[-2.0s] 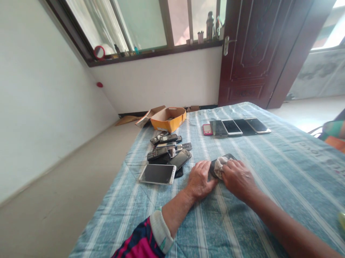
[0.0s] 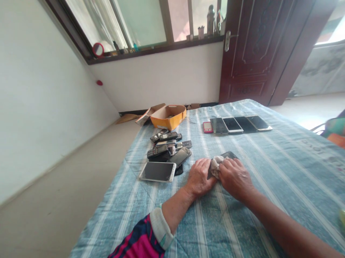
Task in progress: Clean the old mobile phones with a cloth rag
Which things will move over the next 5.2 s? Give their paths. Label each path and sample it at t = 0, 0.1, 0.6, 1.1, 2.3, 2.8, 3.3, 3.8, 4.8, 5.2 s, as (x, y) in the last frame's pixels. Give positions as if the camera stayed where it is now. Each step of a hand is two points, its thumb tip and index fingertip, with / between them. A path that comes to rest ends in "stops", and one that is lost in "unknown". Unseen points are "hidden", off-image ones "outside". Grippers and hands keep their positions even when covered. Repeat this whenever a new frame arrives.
white cloth rag: (216, 166) (218, 164) (219, 165) (220, 166) (228, 162) (219, 166) (218, 166) (219, 166) (223, 161) (223, 161)
rounded dark gray touchscreen phone: (180, 157) (180, 157) (180, 157) (180, 157) (180, 157) (180, 157) (183, 156) (195, 155) stops
left hand: (217, 177)/(215, 164) (216, 177)/(215, 163) (216, 178)/(214, 163) (216, 178)/(214, 163) (217, 179)/(213, 163) (201, 167)/(202, 153) (188, 159)/(189, 150) (200, 160)/(205, 154) (192, 161)/(194, 150) (153, 141)/(154, 136)
right hand: (220, 169)/(221, 172) (222, 167)/(223, 171) (224, 169)/(225, 173) (225, 171)/(226, 176) (232, 166)/(234, 171) (224, 169)/(225, 174) (224, 169)/(224, 174) (224, 169)/(224, 174) (230, 163)/(229, 168) (229, 163)/(228, 167)

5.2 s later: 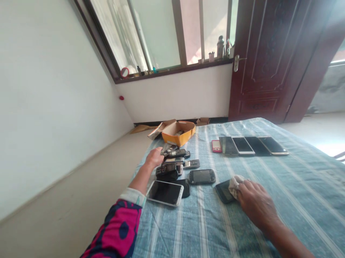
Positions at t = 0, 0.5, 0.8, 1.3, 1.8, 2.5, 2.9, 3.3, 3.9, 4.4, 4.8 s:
white cloth rag: (235, 186) (228, 191) (228, 192) (228, 192) (228, 191) (228, 190) (229, 190) (228, 191) (231, 187) (227, 191) (239, 186)
silver keypad phone: (175, 161) (175, 161) (175, 161) (175, 161) (175, 161) (181, 160) (190, 161) stops
left hand: (164, 157)/(165, 152) (163, 160)/(165, 152) (161, 158)/(163, 153) (173, 159)/(170, 158) (176, 157)/(173, 154) (176, 163)/(176, 160) (184, 165)/(185, 162) (174, 164)/(174, 164) (226, 215)/(223, 180) (234, 217)/(224, 181) (230, 214)/(222, 181)
right hand: (241, 189)/(241, 194) (233, 196)/(230, 195) (232, 197)/(230, 195) (232, 197)/(230, 195) (233, 196)/(230, 194) (234, 196)/(230, 193) (234, 196)/(231, 194) (234, 196)/(231, 194) (236, 192)/(234, 192) (234, 197)/(230, 196) (244, 190)/(245, 196)

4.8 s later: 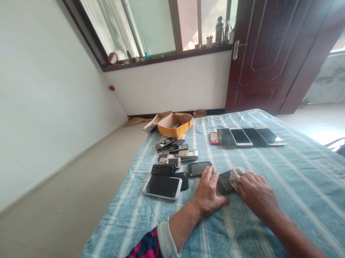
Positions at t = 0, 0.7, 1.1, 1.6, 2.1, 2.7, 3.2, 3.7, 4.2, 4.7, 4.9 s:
white cloth rag: (236, 177) (222, 182) (226, 176) (227, 177) (221, 180) (224, 177) (218, 178) (232, 171) (221, 178) (226, 179) (221, 180)
left hand: (228, 204)/(220, 173) (221, 194)/(223, 173) (224, 193)/(223, 172) (224, 194)/(225, 176) (221, 192)/(222, 174) (224, 191)/(222, 173) (221, 190)/(218, 165) (222, 191)/(219, 166) (222, 191)/(219, 167) (222, 191)/(220, 169) (220, 193)/(221, 170)
right hand: (241, 181)/(241, 186) (226, 187)/(221, 182) (232, 180)/(227, 178) (232, 181)/(229, 180) (227, 186)/(222, 183) (230, 180)/(226, 179) (223, 185)/(215, 179) (237, 176)/(232, 173) (227, 186)/(222, 180) (232, 186)/(227, 179) (227, 188)/(221, 181)

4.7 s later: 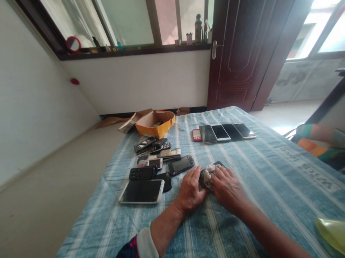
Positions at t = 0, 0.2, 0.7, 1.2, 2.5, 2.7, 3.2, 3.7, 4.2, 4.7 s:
white cloth rag: (209, 176) (204, 178) (202, 177) (201, 178) (197, 174) (196, 177) (195, 175) (195, 175) (192, 171) (192, 171)
left hand: (205, 188)/(202, 167) (203, 190)/(203, 168) (201, 191)/(204, 167) (201, 191)/(204, 168) (191, 178)/(199, 175) (191, 177)/(196, 178) (191, 176)/(194, 176) (189, 177)/(193, 172) (188, 176)/(190, 169) (189, 177)/(191, 170)
right hand: (214, 182)/(209, 176) (210, 184)/(204, 178) (204, 187)/(198, 180) (203, 187)/(197, 180) (197, 184)/(194, 177) (199, 184)/(195, 179) (199, 184)/(195, 179) (199, 184)/(195, 178) (194, 179)/(191, 176) (195, 179)/(192, 174)

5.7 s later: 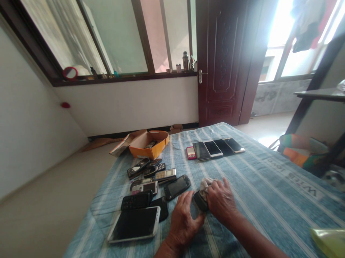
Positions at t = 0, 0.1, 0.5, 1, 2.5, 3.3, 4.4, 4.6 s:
white cloth rag: (205, 188) (205, 188) (204, 191) (204, 193) (208, 193) (217, 187) (201, 198) (215, 187)
left hand: (198, 211)/(195, 192) (198, 212)/(196, 192) (201, 211)/(195, 192) (202, 209)/(197, 193) (203, 211)/(196, 193) (203, 211)/(195, 192) (200, 219)/(193, 193) (202, 219)/(193, 192)
right hand: (209, 192)/(208, 193) (209, 192)/(208, 194) (209, 191)/(202, 182) (205, 201)/(203, 200) (212, 202)/(207, 202) (226, 194)/(217, 194) (209, 203)/(205, 209) (224, 195)/(215, 196)

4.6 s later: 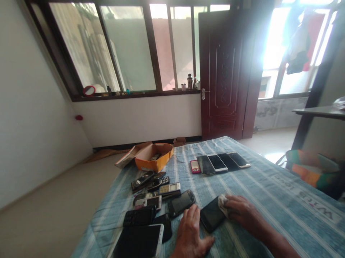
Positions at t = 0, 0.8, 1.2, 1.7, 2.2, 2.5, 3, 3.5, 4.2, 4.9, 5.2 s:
white cloth rag: (223, 204) (219, 211) (206, 217) (200, 220) (217, 209) (211, 207) (213, 210) (211, 213) (220, 201) (226, 204) (227, 204)
left hand: (209, 241)/(199, 209) (208, 237)/(203, 210) (208, 234)/(204, 211) (208, 246)/(202, 210) (207, 233)/(202, 211) (206, 233)/(202, 207) (208, 235)/(205, 207) (210, 233)/(206, 202) (206, 238)/(209, 207) stops
right hand: (232, 213)/(223, 214) (222, 219)/(222, 225) (208, 229)/(212, 232) (202, 229)/(206, 233) (224, 218)/(220, 217) (218, 218)/(210, 213) (219, 213)/(210, 209) (216, 214)/(207, 209) (225, 205)/(219, 196) (233, 206)/(226, 203) (232, 205)/(225, 200)

